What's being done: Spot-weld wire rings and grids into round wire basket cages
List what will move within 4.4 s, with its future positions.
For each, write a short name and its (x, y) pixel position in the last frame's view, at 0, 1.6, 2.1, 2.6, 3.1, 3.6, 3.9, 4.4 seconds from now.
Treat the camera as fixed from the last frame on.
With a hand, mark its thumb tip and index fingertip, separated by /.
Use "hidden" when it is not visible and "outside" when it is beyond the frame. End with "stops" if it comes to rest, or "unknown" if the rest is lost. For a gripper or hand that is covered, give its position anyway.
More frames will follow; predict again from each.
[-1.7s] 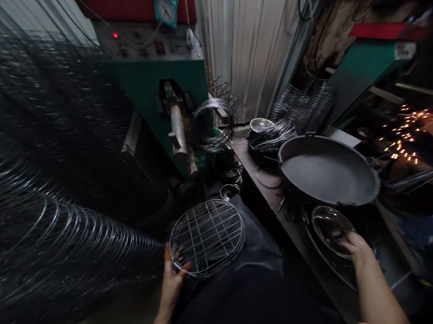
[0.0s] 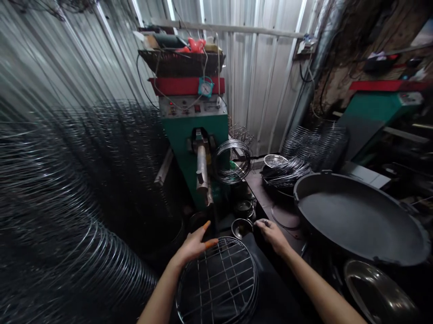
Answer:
round wire basket cage: (218, 282) (218, 282) (218, 282) (218, 282) (217, 275) (216, 264) (218, 254) (219, 269)
left hand: (216, 240)/(209, 222) (211, 246)/(207, 235) (210, 246)/(206, 234) (209, 236)/(204, 226) (223, 244)/(224, 245) (205, 260)/(206, 223) (213, 267)/(205, 229) (221, 293)/(208, 242)
right hand: (255, 221)/(255, 226) (236, 157)/(235, 150) (236, 157)/(235, 149) (255, 214)/(259, 214) unknown

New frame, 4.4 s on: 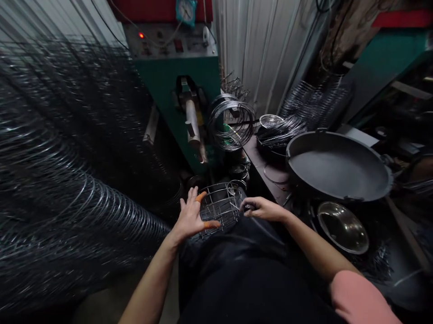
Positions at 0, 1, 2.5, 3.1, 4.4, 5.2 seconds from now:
round wire basket cage: (216, 210) (204, 183) (197, 174) (197, 170) hidden (209, 185)
left hand: (219, 224)/(206, 191) (208, 192)/(198, 170) (203, 180)/(195, 162) (201, 172)/(194, 158) unknown
right hand: (245, 213)/(239, 211) (216, 192)/(209, 191) (209, 180)/(205, 178) (210, 169)/(207, 165) (247, 192)/(248, 191) (216, 190)/(213, 191)

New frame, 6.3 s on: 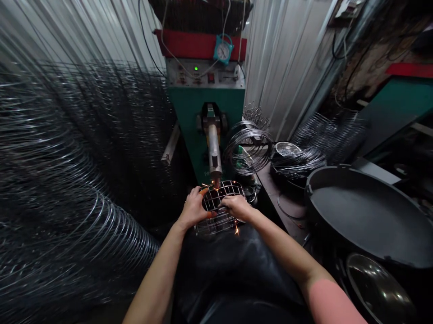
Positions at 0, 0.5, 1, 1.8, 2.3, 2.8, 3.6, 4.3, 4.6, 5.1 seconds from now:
round wire basket cage: (218, 207) (216, 200) (214, 195) (210, 200) (222, 218) (223, 214) (220, 208) (216, 194) (214, 192) (211, 193)
left hand: (214, 213)/(209, 189) (213, 203)/(207, 183) (212, 193)/(202, 177) (203, 214)/(185, 197) (216, 234)/(210, 204) (214, 227)/(209, 199) (214, 216)/(209, 190) (212, 201)/(204, 180) (212, 199)/(199, 177) (203, 207)/(185, 193)
right hand: (223, 209)/(218, 208) (223, 201)/(220, 194) (258, 229)/(258, 225) (257, 235)/(254, 230) (224, 222)/(220, 222) (226, 223)/(218, 220) (221, 209)/(218, 208) (235, 202)/(235, 198) (253, 218)/(254, 217) (255, 231)/(253, 230)

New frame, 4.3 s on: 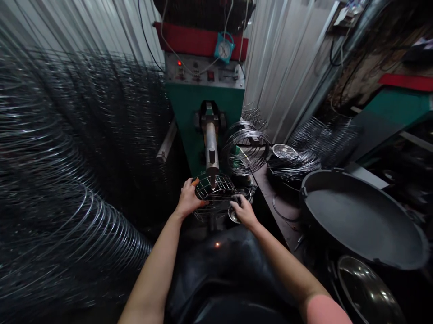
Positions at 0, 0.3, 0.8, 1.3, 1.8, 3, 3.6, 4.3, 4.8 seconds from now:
round wire basket cage: (212, 194) (210, 193) (206, 194) (211, 220) (211, 216) (210, 205) (208, 195) (211, 204) (210, 202)
left hand: (207, 202)/(200, 180) (207, 199)/(195, 177) (199, 207)/(180, 193) (206, 229)/(198, 201) (207, 224)/(200, 198) (209, 203)/(202, 183) (207, 195)/(196, 178) (209, 204)/(201, 183) (200, 218)/(183, 194)
right hand: (231, 203)/(231, 200) (248, 220)/(249, 218) (250, 233)/(249, 232) (218, 223)/(212, 222) (217, 223)/(210, 219) (215, 200)/(211, 193) (247, 232)/(247, 228) (257, 239)/(255, 237) unknown

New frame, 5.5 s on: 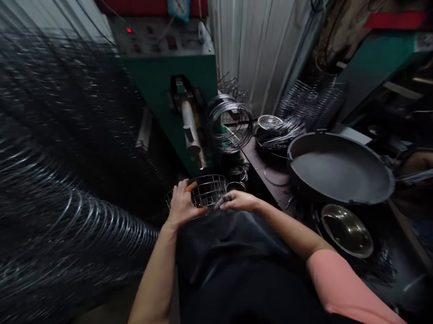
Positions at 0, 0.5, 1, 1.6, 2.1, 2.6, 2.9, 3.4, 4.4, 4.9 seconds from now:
round wire basket cage: (201, 197) (205, 195) (205, 189) (204, 186) (198, 182) (198, 179) (198, 177) (198, 175) (208, 196) (208, 189)
left hand: (204, 207)/(195, 183) (207, 202)/(197, 179) (204, 195)/(193, 173) (203, 189)/(195, 169) (203, 180)/(194, 164) unknown
right hand: (220, 209)/(215, 209) (211, 202)/(205, 197) (210, 193)/(204, 192) (209, 187)/(204, 185) (207, 178)/(203, 174) (238, 189)/(238, 188) (243, 191)/(241, 190) (246, 211)/(243, 211) (212, 204)/(206, 200) (213, 191)/(207, 191)

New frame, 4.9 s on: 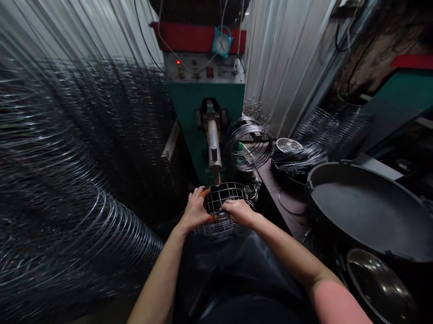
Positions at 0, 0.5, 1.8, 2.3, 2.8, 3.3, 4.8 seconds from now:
round wire basket cage: (221, 209) (219, 202) (211, 190) (205, 193) (213, 190) (218, 206) (222, 210)
short thin wire rod: hidden hidden hidden (237, 222) (237, 228) (230, 238) (218, 215)
left hand: (215, 216)/(211, 190) (214, 206)/(210, 183) (202, 200)/(182, 184) (198, 203)/(181, 191) (209, 199)/(192, 191) (200, 216)/(190, 197) (213, 217)/(209, 193)
right hand: (226, 213)/(219, 211) (223, 202)/(218, 200) (260, 229)/(257, 227) (242, 230)/(236, 228) (243, 239)/(238, 237) (239, 250)/(233, 249) (223, 217)/(218, 214)

